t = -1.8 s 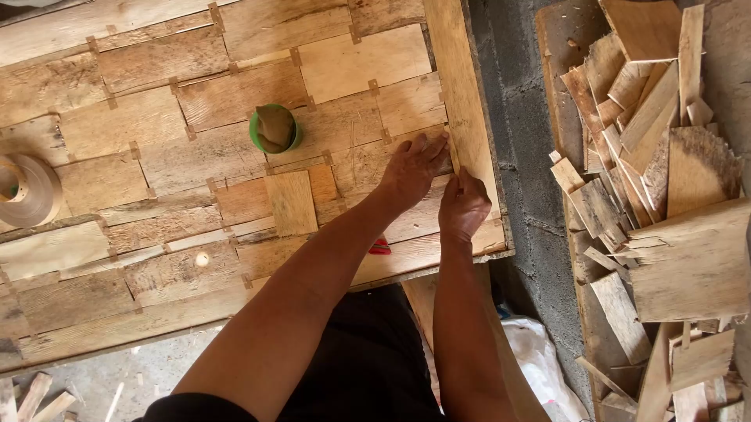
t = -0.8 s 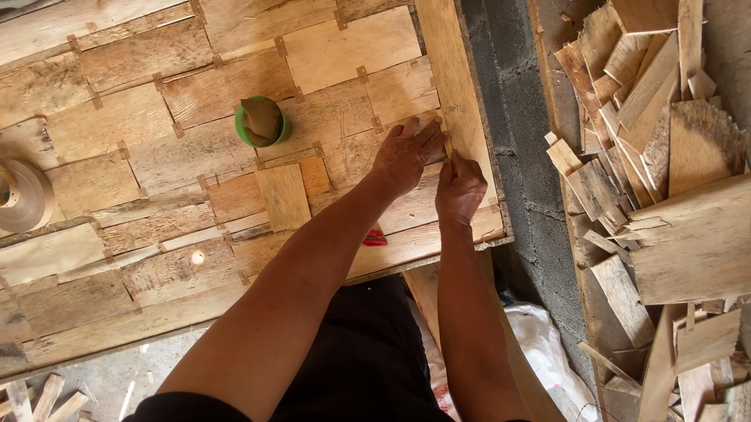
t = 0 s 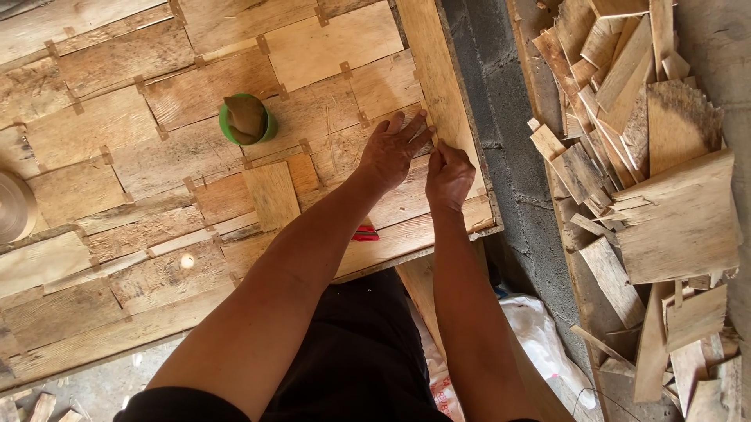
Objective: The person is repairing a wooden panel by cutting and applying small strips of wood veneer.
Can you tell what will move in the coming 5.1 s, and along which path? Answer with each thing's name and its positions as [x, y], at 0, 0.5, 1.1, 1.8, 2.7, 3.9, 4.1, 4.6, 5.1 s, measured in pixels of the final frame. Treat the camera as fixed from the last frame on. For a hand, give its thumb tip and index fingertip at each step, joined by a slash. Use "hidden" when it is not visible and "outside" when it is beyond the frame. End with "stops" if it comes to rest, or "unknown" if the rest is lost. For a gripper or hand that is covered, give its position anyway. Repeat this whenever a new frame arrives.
red utility knife: [365, 233] [365, 233] [365, 233] [365, 233] [365, 233] [365, 233] [365, 233] [360, 230] [386, 171]
small pale veneer strip: [433, 134] [436, 134] [437, 135] [437, 133] [373, 163] hidden hidden hidden hidden
thin wood sliver: hidden hidden hidden hidden [382, 170] hidden hidden [426, 128] [426, 128]
left hand: [402, 154]/[434, 128] [402, 151]/[437, 129] [408, 153]/[436, 129] [414, 153]/[436, 128] [365, 171]/[366, 165] [314, 147]/[312, 140] [318, 141]/[314, 136] [323, 139]/[323, 133] [325, 132]/[326, 133]
right hand: [438, 146]/[440, 142] [440, 148]/[445, 143] [442, 152]/[449, 148] [443, 152]/[447, 149] [372, 170]/[372, 157] [371, 145]/[376, 130] [418, 149]/[443, 134] [346, 244]/[345, 224] [367, 194]/[370, 161]

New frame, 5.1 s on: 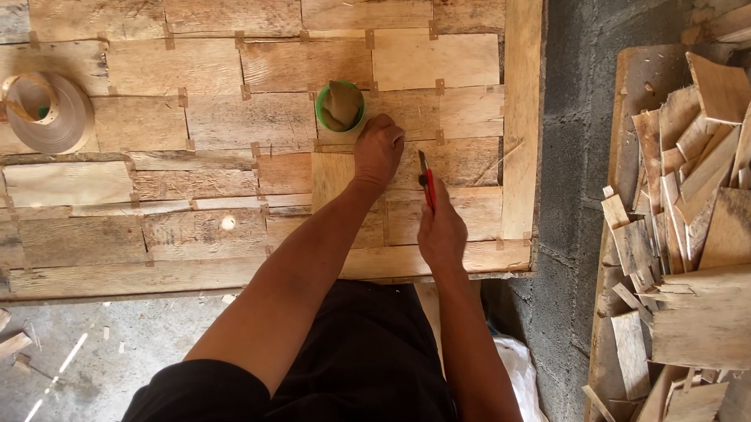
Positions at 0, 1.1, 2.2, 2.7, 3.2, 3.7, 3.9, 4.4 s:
red utility knife: [429, 188] [411, 157] [409, 163] [413, 228] stops
small pale veneer strip: hidden hidden hidden hidden [427, 188] [419, 200] [411, 203] [374, 194]
left hand: [399, 138]/[400, 139] [398, 133]/[399, 134] [397, 136]/[399, 141] [392, 142]/[397, 134] [419, 178]/[425, 176] [419, 204]/[418, 188] [410, 209]/[408, 193] [373, 192]/[378, 190]
right hand: [425, 208]/[438, 178] [411, 187]/[419, 152] [413, 194]/[418, 160] [418, 232]/[419, 219] [442, 189]/[443, 189] [438, 196]/[429, 203] [418, 207]/[417, 208] [478, 165]/[492, 173]

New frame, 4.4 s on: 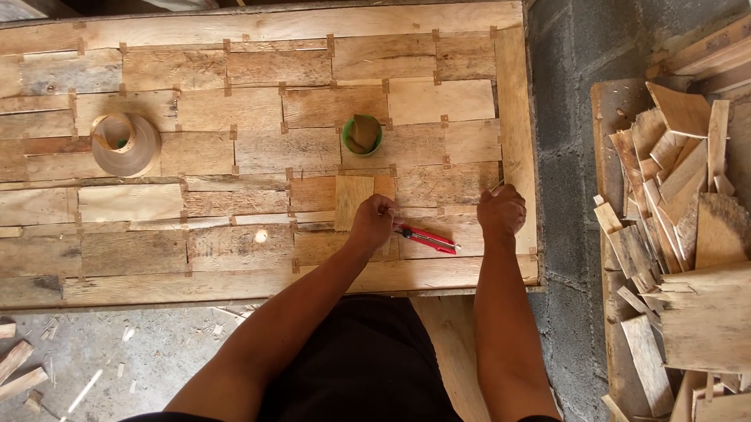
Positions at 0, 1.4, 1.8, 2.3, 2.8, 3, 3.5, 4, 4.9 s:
red utility knife: [425, 238] [425, 238] [425, 238] [418, 233] [432, 239] [450, 238] [436, 220] [424, 197] [445, 199]
small pale veneer strip: [392, 211] [392, 216] [383, 207] [385, 199] [399, 190] [390, 188] [404, 173] [405, 172] [421, 189]
left hand: [391, 209]/[395, 208] [372, 207]/[368, 201] [365, 208]/[367, 202] [374, 204]/[373, 203] [383, 205]/[381, 201] [391, 208]/[390, 204] [405, 185]/[404, 188] [404, 185]/[402, 185] [420, 203]/[418, 204]
right hand: [485, 189]/[498, 196] [496, 199]/[505, 203] [513, 203]/[520, 208] [422, 247]/[429, 223] [438, 247]/[441, 244] [447, 252]/[456, 246] [433, 239]/[444, 215] [423, 220]/[436, 187] [420, 217]/[427, 208]

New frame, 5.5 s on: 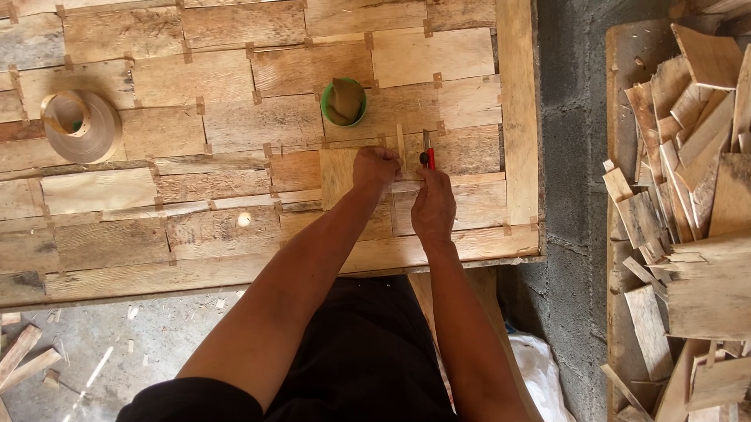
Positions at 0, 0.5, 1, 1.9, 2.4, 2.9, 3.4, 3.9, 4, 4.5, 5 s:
red utility knife: [429, 159] [408, 150] [407, 149] [406, 149] [407, 152] [409, 158] [410, 163] [409, 164] [410, 162] [411, 168] [413, 180]
left hand: [401, 159]/[398, 162] [397, 156]/[391, 168] [396, 153]/[391, 166] [397, 154]/[386, 163] [403, 153]/[383, 159] [398, 152]/[385, 159] [397, 160]/[398, 162] [396, 170]/[397, 143] stops
right hand: [424, 185]/[421, 167] [410, 176]/[415, 142] [410, 177]/[415, 144] [410, 184]/[410, 148] [412, 186]/[412, 151] [415, 181]/[415, 155] [415, 189]/[416, 162] [413, 187]/[415, 161] [413, 188]/[415, 163] [413, 195]/[416, 167] [416, 208]/[420, 180]

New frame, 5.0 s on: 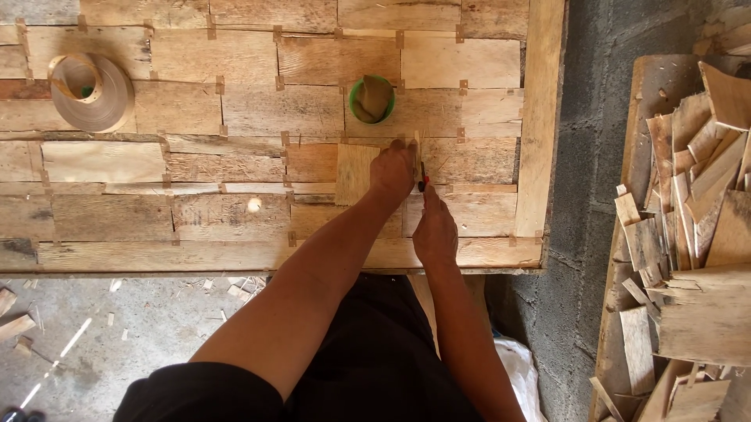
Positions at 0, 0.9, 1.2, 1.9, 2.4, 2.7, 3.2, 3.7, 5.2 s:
red utility knife: [424, 183] [424, 199] [428, 227] [411, 228] [419, 230] stops
small pale veneer strip: [417, 151] [417, 150] [417, 152] [411, 149] [406, 146] [433, 158] [501, 161] stops
left hand: [413, 172]/[412, 144] [413, 170]/[412, 142] [406, 160]/[409, 156] [411, 157]/[402, 146] [406, 148]/[402, 145] [431, 159]/[427, 156] [473, 178]/[496, 160] [475, 177]/[499, 159] [470, 180]/[499, 165]
right hand: [425, 211]/[431, 183] [424, 226]/[430, 199] [431, 239]/[437, 223] [413, 223]/[424, 211] [416, 190]/[425, 175] [438, 177]/[439, 169] [501, 181]/[504, 177] [498, 178]/[501, 176] [494, 181]/[504, 184]

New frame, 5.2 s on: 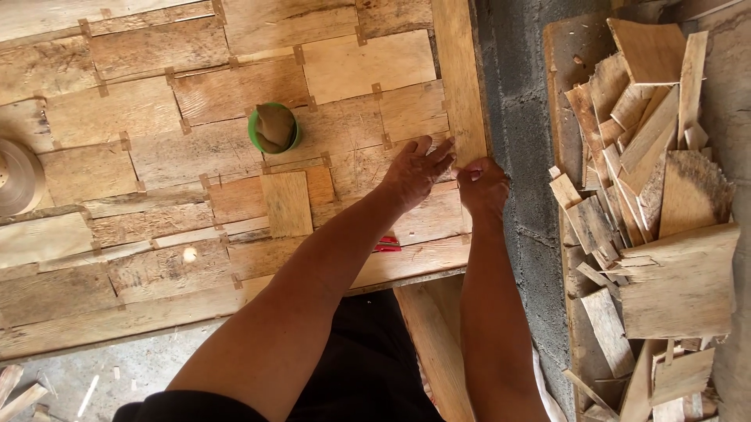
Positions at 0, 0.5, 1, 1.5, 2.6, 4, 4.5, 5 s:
red utility knife: [386, 244] [386, 244] [436, 235] [490, 226] [467, 175] [475, 178] [460, 171] [453, 169]
right hand: [455, 170]/[466, 172] [454, 183]/[455, 183] [369, 248]/[368, 237] [479, 243]/[484, 233] [475, 194]/[477, 178] [473, 191]/[474, 173] [466, 187]/[470, 172] [452, 188]/[461, 171]

